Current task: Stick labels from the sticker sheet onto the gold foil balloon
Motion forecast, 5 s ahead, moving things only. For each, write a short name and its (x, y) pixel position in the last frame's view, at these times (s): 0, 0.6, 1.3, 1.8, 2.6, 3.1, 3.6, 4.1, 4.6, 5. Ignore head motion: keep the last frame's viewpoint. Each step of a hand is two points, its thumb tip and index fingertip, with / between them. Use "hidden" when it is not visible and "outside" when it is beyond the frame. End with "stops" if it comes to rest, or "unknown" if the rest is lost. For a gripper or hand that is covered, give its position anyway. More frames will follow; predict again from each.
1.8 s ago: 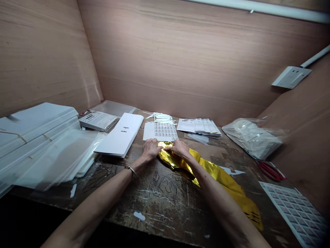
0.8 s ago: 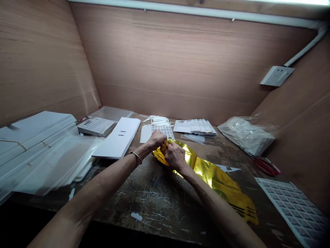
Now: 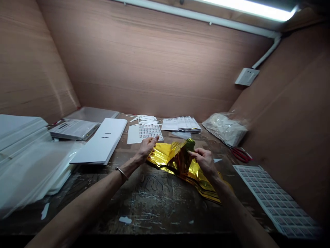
small sticker label: hidden hidden hidden hidden (157, 135) (161, 130) (156, 139) (150, 144) (154, 147) (153, 148)
left hand: (159, 139)/(157, 144) (165, 149)/(166, 153) (152, 135)/(151, 140) (157, 139)/(157, 137) (157, 139)/(158, 137) (154, 128)/(155, 130) (155, 143)/(154, 145) (145, 141)/(148, 148) (142, 152)/(142, 158) (143, 154)/(143, 161)
right hand: (190, 151)/(193, 157) (184, 149)/(186, 156) (217, 151)/(216, 148) (160, 137)/(160, 140) (159, 137)/(158, 137) (162, 130)/(164, 130) (157, 138)/(157, 140) (152, 144)/(154, 147) (153, 148)/(155, 148) (153, 148)/(155, 147)

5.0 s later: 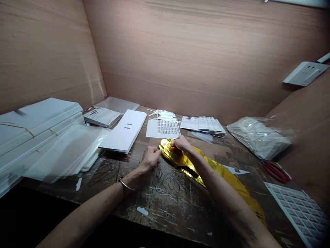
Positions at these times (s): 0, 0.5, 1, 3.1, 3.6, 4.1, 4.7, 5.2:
left hand: (162, 150)/(162, 157) (171, 155)/(170, 158) (175, 162)/(171, 158) (170, 136)/(168, 137) (180, 135)/(179, 135) (180, 136)/(179, 135) (180, 135)/(181, 134) (178, 132)/(180, 130)

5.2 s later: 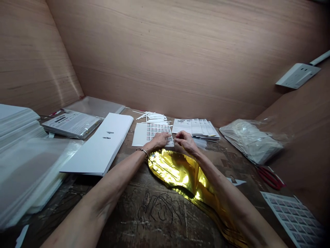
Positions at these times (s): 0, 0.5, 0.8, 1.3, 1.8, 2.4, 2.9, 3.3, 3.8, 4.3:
gold foil balloon: (193, 180) (193, 180) (193, 180) (193, 180) (193, 180) (206, 185) (205, 185) (206, 185) (209, 187) (208, 187)
small sticker label: (174, 138) (165, 155) (162, 157) (159, 158) (159, 160) (165, 159) (162, 158) hidden hidden hidden
left hand: (169, 140)/(172, 137) (145, 156)/(145, 160) (144, 166)/(145, 173) (153, 165)/(151, 170) (155, 167)/(153, 170) (147, 160)/(147, 169) (149, 164)/(148, 173) (165, 182)/(163, 169) (155, 162)/(151, 160) (149, 154)/(149, 155)
right hand: (175, 139)/(177, 139) (165, 156)/(167, 154) (163, 159)/(163, 157) (162, 158)/(161, 156) (162, 160)/(162, 162) (164, 159)/(165, 162) (161, 159)/(164, 160) (162, 160)/(163, 161) (159, 161)/(168, 157) (163, 159)/(168, 158)

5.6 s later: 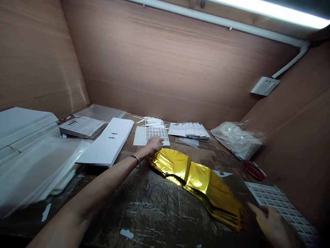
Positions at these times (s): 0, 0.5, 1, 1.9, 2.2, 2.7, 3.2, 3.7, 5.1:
gold foil balloon: (196, 178) (187, 174) (187, 174) (187, 174) (187, 174) (187, 174) (187, 174) (193, 171) (195, 173)
small sticker label: hidden hidden hidden (166, 134) (168, 133) (159, 147) (158, 154) (160, 153) hidden
left hand: (162, 144)/(162, 145) (165, 140)/(165, 140) (165, 140)/(164, 140) (165, 141)/(165, 139) (163, 137)/(165, 137) (159, 149)/(156, 153) (158, 156)/(155, 159) (146, 156)/(146, 163) (159, 169)/(157, 163)
right hand: (248, 199)/(254, 207) (173, 138)/(171, 139) (169, 139)/(167, 139) (168, 137)/(166, 136) (168, 134)/(171, 133) (160, 147)/(163, 146) (158, 154)/(161, 157) (160, 152)/(162, 155) (157, 155)/(162, 153)

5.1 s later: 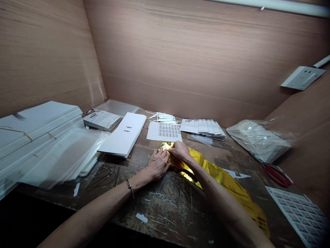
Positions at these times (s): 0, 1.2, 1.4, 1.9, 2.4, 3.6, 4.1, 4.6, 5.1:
gold foil balloon: (208, 171) (213, 174) (212, 175) (212, 175) (209, 173) (199, 171) stops
left hand: (172, 163)/(169, 157) (164, 143)/(165, 143) (168, 140)/(168, 142) (179, 137)/(173, 141) (169, 145)/(167, 144) (175, 137)/(175, 133) unknown
right hand: (170, 150)/(174, 148) (173, 149)/(175, 150) (169, 151)/(173, 150) (175, 145)/(180, 150) (184, 145)/(188, 150) (185, 135)/(183, 136) (178, 136)/(176, 136) (177, 134)/(176, 133) (178, 131)/(179, 130)

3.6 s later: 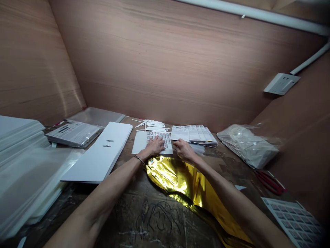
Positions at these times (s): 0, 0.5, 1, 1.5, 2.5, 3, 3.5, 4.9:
gold foil balloon: (195, 187) (195, 187) (195, 187) (195, 187) (195, 187) (195, 187) (195, 187) (203, 185)
small sticker label: hidden hidden (165, 143) (167, 141) (158, 166) (157, 166) (160, 164) hidden
right hand: (175, 147)/(173, 147) (168, 147)/(166, 147) (167, 145)/(166, 144) (167, 143)/(169, 141) (159, 169)/(162, 169) (158, 164)/(160, 165) (159, 164)/(161, 165) (157, 168)/(165, 164)

